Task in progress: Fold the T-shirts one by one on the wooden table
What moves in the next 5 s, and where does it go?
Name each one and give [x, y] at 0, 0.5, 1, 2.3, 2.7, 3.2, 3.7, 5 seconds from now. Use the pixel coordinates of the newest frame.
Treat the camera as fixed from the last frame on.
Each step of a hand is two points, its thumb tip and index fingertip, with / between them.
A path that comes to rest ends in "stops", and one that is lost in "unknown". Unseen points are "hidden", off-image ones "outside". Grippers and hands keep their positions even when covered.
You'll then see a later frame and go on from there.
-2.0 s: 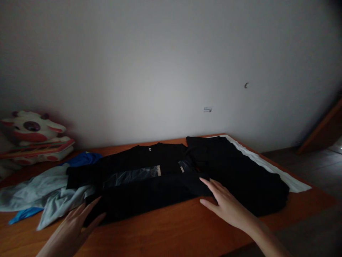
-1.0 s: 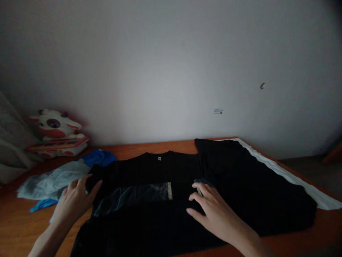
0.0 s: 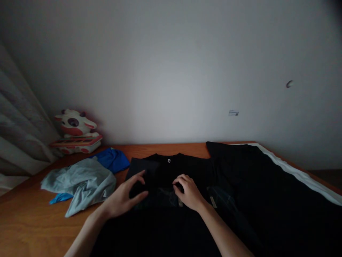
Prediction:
left hand: [142, 190]/[140, 185] [135, 213]/[127, 214] unknown
right hand: [176, 187]/[173, 185] [164, 218]/[169, 204] [165, 227]/[170, 226] [166, 177]/[167, 177] [166, 176]/[167, 174] [157, 188]/[158, 178] [155, 194]/[158, 179] [237, 170]/[238, 172]

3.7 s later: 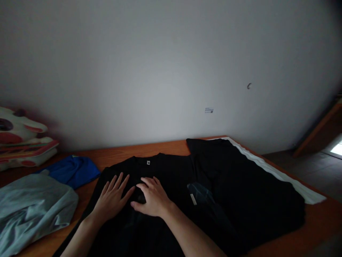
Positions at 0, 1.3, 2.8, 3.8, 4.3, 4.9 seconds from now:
left hand: [126, 196]/[133, 188] [122, 195]/[133, 187] [161, 244]/[163, 232] [156, 177]/[154, 174] [166, 189]/[167, 186] [186, 223]/[194, 222]
right hand: [130, 206]/[135, 186] [213, 164]/[214, 166] [205, 225]/[208, 229] [196, 205]/[191, 203] [191, 194]/[186, 193] [173, 167]/[176, 160]

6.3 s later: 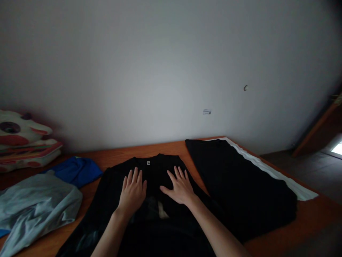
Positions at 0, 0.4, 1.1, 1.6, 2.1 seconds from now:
left hand: [145, 183]/[142, 172] [146, 183]/[143, 177] [154, 185]/[152, 188] [151, 185]/[140, 176] [151, 181]/[145, 172]
right hand: [160, 187]/[168, 171] [160, 187]/[168, 171] [162, 195]/[162, 181] [162, 189]/[164, 177] unknown

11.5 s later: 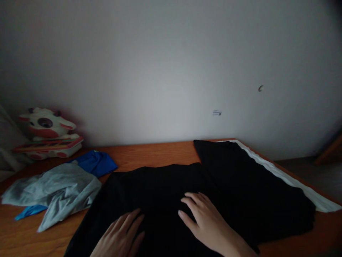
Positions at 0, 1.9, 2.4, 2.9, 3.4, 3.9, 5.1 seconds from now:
black T-shirt with chest print: [158, 208] [157, 200] [173, 194] [238, 180] [262, 191] [237, 185] [237, 185]
light grey T-shirt: [58, 191] [58, 191] [58, 191] [58, 191] [58, 191] [58, 191] [51, 188]
right hand: [180, 214]/[179, 201] [188, 169]/[191, 165] [193, 180]/[193, 177] [262, 179]/[254, 168] [251, 187]/[250, 182] [179, 173]/[177, 172] [174, 173]/[175, 171]

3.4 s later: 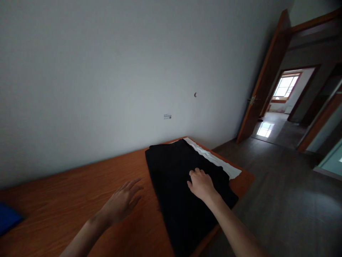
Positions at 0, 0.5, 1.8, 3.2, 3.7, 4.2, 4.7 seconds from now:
black T-shirt with chest print: [187, 187] [163, 192] stops
light grey T-shirt: outside outside hidden hidden hidden [52, 237] [28, 234]
shiny blue T-shirt: [6, 218] [6, 218] [6, 218] outside outside outside outside
left hand: [140, 196]/[144, 191] [75, 219]/[75, 215] outside [41, 239]/[32, 245] [14, 248]/[7, 246] [74, 234]/[76, 212] [9, 236]/[13, 227]
right hand: [191, 182]/[191, 177] [126, 193]/[125, 191] [121, 194]/[124, 190] unknown

